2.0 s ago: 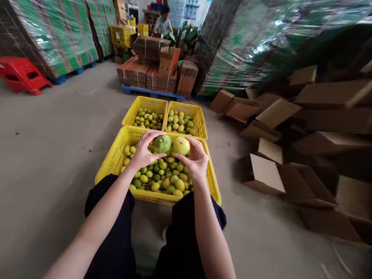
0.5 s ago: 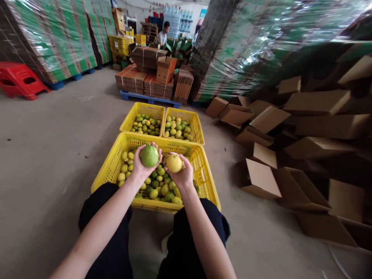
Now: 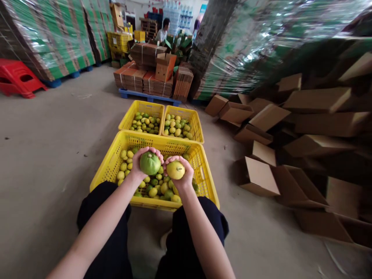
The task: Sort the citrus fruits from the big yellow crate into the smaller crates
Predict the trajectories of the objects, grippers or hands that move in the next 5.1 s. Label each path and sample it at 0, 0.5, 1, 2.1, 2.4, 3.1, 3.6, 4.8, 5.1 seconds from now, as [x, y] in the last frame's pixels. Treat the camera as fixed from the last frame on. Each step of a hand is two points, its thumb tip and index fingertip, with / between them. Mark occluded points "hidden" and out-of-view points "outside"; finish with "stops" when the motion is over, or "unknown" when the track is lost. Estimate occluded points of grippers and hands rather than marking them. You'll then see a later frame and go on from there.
large round green citrus: [150, 164] [149, 172] [150, 162] [158, 165] [176, 158] [171, 160] [178, 159] [172, 160] [174, 160]
smooth round yellow lemon: [176, 170] [173, 167] [174, 165] [159, 154] [159, 159] [158, 156] [153, 157] stops
left hand: [149, 145]/[151, 152] [149, 150]/[148, 164] [145, 144]/[148, 151] [153, 155]/[155, 151] [159, 152]/[163, 152] [162, 162]/[165, 150] [152, 147]/[158, 146] [148, 146]/[152, 141] [149, 147]/[154, 138]
right hand: [178, 156]/[171, 161] [177, 156]/[170, 159] [179, 154]/[173, 154] [147, 175]/[153, 157] [171, 159]/[172, 153] [168, 163]/[174, 149] [184, 158]/[180, 150] [184, 152]/[173, 148] [187, 152]/[174, 148]

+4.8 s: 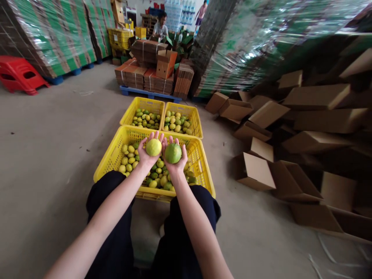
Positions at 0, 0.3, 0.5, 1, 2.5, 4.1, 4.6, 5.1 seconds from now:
large round green citrus: [173, 153] [174, 153] [176, 153] [182, 153] [186, 122] [183, 115] stops
smooth round yellow lemon: [153, 146] [153, 146] [151, 144] [165, 173] hidden hidden hidden hidden
left hand: [149, 138]/[153, 133] [150, 138]/[155, 130] [149, 138]/[155, 131] [167, 163]/[171, 167] [141, 178]/[141, 182] [140, 179]/[141, 180] [139, 164]/[144, 165] [129, 164]/[138, 162]
right hand: [183, 143]/[174, 140] [186, 144]/[174, 140] [189, 145]/[176, 140] [192, 145]/[186, 142] [192, 119]/[189, 122] unknown

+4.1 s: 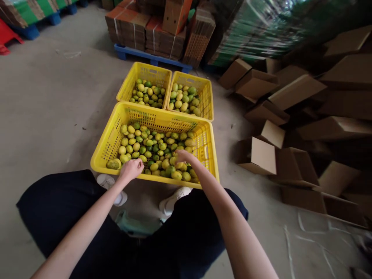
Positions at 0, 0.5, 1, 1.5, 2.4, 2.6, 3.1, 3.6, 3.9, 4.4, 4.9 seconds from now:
large ridged yellow lemon: hidden [142, 160] [138, 155] [142, 156] [165, 126] [166, 126] [171, 129] [159, 134] [156, 134] [154, 130] [154, 133]
bumpy yellow-green lemon: hidden hidden [166, 145] [167, 137] [184, 128] [186, 129] [190, 130] [187, 139] [180, 140] [182, 141] [183, 144]
left hand: [142, 165]/[142, 165] [141, 150]/[146, 152] [129, 150]/[139, 148] [138, 151]/[144, 147] [170, 140]/[169, 115] [170, 141]/[169, 117] [168, 134]/[171, 121] [158, 120]/[166, 125] [155, 120]/[163, 119] [154, 118]/[158, 118] [152, 125]/[161, 121]

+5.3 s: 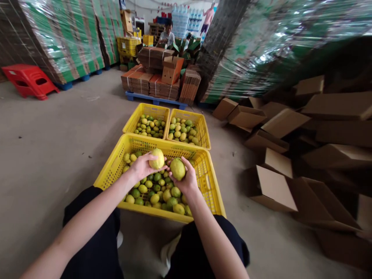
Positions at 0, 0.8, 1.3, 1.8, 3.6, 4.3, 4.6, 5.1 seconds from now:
large ridged yellow lemon: [156, 159] [165, 163] [182, 164] [178, 160] [176, 162] [177, 165] [172, 167] [173, 160]
bumpy yellow-green lemon: [178, 169] [171, 167] [167, 165] [160, 153] [151, 158] [155, 155] [161, 161] [159, 155]
left hand: [157, 156]/[159, 151] [161, 154]/[167, 148] [166, 174]/[168, 155] [167, 164]/[160, 146] [148, 153]/[156, 153] [149, 148]/[163, 160] [161, 155]/[166, 162] [166, 165]/[157, 149]
right hand: [179, 156]/[175, 158] [162, 165]/[162, 157] [190, 163]/[172, 159] [178, 159]/[171, 156] [181, 154]/[177, 155] [179, 155]/[173, 161] [175, 158]/[172, 162] [169, 164]/[176, 152]

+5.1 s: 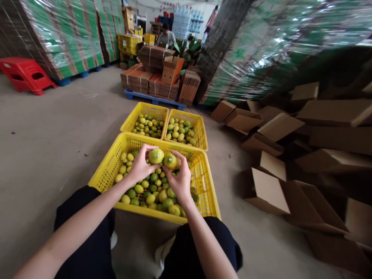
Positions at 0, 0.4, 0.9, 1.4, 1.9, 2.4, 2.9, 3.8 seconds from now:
large ridged yellow lemon: [170, 161] [174, 156] [166, 167] [174, 163] [174, 166] [178, 159] [182, 169] [163, 153]
bumpy yellow-green lemon: [156, 156] [159, 151] [153, 157] [155, 158] [149, 157] [155, 152] [153, 160] [146, 151]
left hand: [163, 166]/[155, 150] [158, 159]/[157, 142] [161, 158]/[154, 153] [154, 150]/[158, 149] [148, 149]/[155, 150] [159, 156]/[156, 145] [153, 155]/[160, 152] [137, 147]/[144, 137]
right hand: [166, 165]/[174, 153] [172, 161]/[178, 155] [164, 163]/[169, 162] [175, 159]/[176, 158] [182, 155]/[173, 157] [174, 163]/[179, 151] [185, 162]/[182, 153] [169, 149]/[169, 143]

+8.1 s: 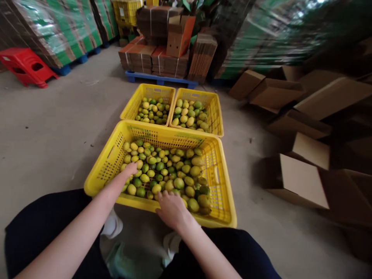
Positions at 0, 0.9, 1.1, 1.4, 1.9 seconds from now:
small oval yellow lemon: hidden hidden [139, 172] [161, 162] [203, 170]
right hand: [158, 208]/[159, 194] [159, 203]/[158, 190] [162, 200]/[160, 187] [164, 179]/[170, 157] [196, 169]/[202, 164]

